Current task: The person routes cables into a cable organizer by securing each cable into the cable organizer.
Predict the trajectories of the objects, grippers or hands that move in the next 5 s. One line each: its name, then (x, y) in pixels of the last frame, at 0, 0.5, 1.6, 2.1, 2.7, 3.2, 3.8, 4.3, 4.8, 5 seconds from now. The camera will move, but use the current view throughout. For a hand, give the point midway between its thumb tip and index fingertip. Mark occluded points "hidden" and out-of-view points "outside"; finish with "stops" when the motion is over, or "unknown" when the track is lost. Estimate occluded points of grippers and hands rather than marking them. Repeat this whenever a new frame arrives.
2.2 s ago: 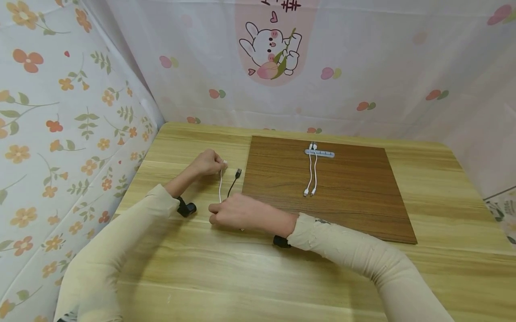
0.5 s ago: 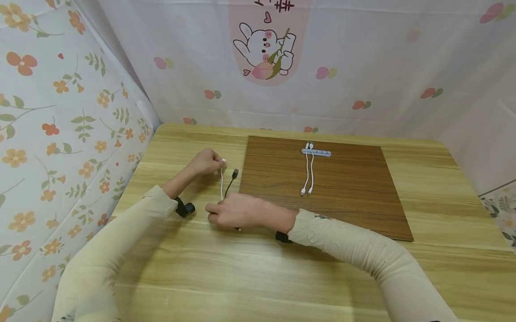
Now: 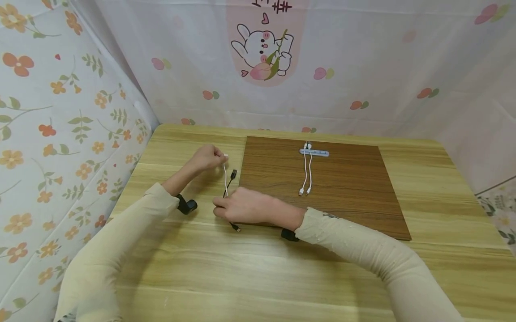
white USB cable: (226, 186) (242, 182) (268, 172) (276, 171) (284, 169) (291, 167) (297, 167) (306, 166) (313, 166) (316, 166)
left hand: (224, 162) (239, 157) (267, 151) (276, 149) (281, 147) (288, 145) (295, 144) (304, 142) (313, 143) (315, 143)
right hand: (224, 211) (241, 206) (265, 200) (272, 197) (282, 195) (286, 194) (293, 194) (300, 193) (308, 192) (312, 190)

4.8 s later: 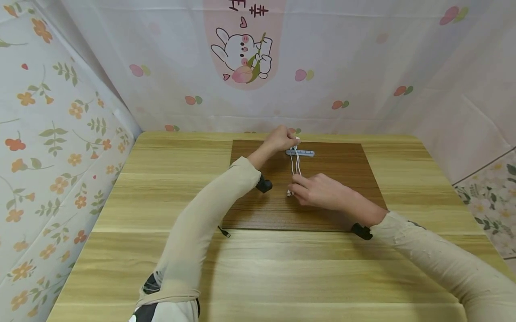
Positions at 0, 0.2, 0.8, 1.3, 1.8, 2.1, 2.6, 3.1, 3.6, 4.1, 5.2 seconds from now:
left hand: (297, 143) (300, 143) (307, 142) (304, 144) (305, 146) (306, 146) (306, 146) (307, 146) (305, 144) (303, 139) (264, 141)
right hand: (295, 192) (299, 190) (305, 186) (305, 185) (304, 187) (304, 187) (304, 189) (306, 189) (306, 190) (303, 192) (290, 191)

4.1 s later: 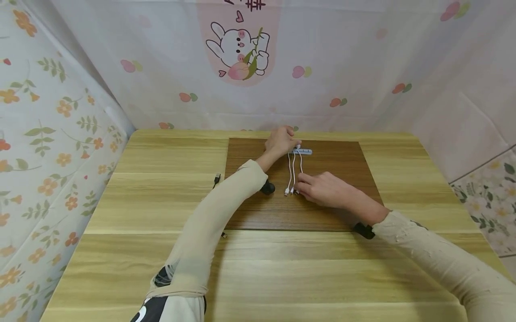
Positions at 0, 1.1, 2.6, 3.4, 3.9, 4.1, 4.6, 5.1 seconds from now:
black USB cable: (216, 182) (216, 182) (216, 182) (206, 206) (202, 207) stops
left hand: (300, 137) (261, 140) (212, 168) (215, 177) (218, 181) (214, 181) (209, 178) (210, 178)
right hand: (301, 191) (288, 191) (240, 210) (224, 229) (225, 228) (223, 228) (219, 232) (217, 233)

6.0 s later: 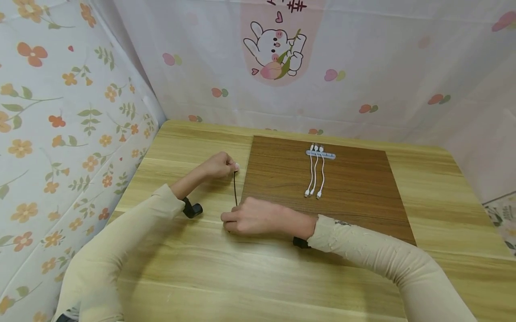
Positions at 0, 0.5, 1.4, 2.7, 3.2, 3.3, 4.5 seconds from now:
black USB cable: (235, 195) (243, 192) (262, 184) (291, 176) (300, 172) (301, 172) (325, 167)
left hand: (236, 171) (242, 167) (263, 159) (288, 150) (297, 148) (298, 147) (321, 142)
right hand: (235, 225) (238, 220) (260, 212) (288, 202) (296, 197) (297, 197) (319, 192)

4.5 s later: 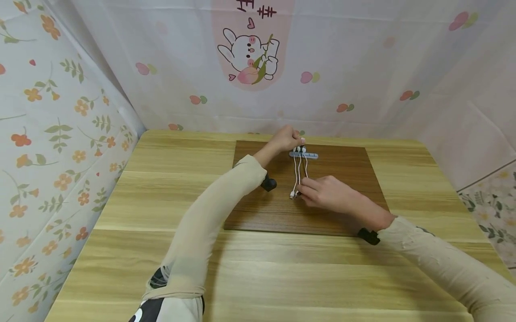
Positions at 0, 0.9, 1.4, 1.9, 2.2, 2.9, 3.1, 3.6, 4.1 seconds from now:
left hand: (302, 143) (310, 146) (311, 148) (312, 149) (315, 149) (314, 150) (315, 150) (313, 150) (309, 148)
right hand: (302, 193) (311, 191) (311, 192) (312, 191) (313, 191) (313, 191) (313, 192) stops

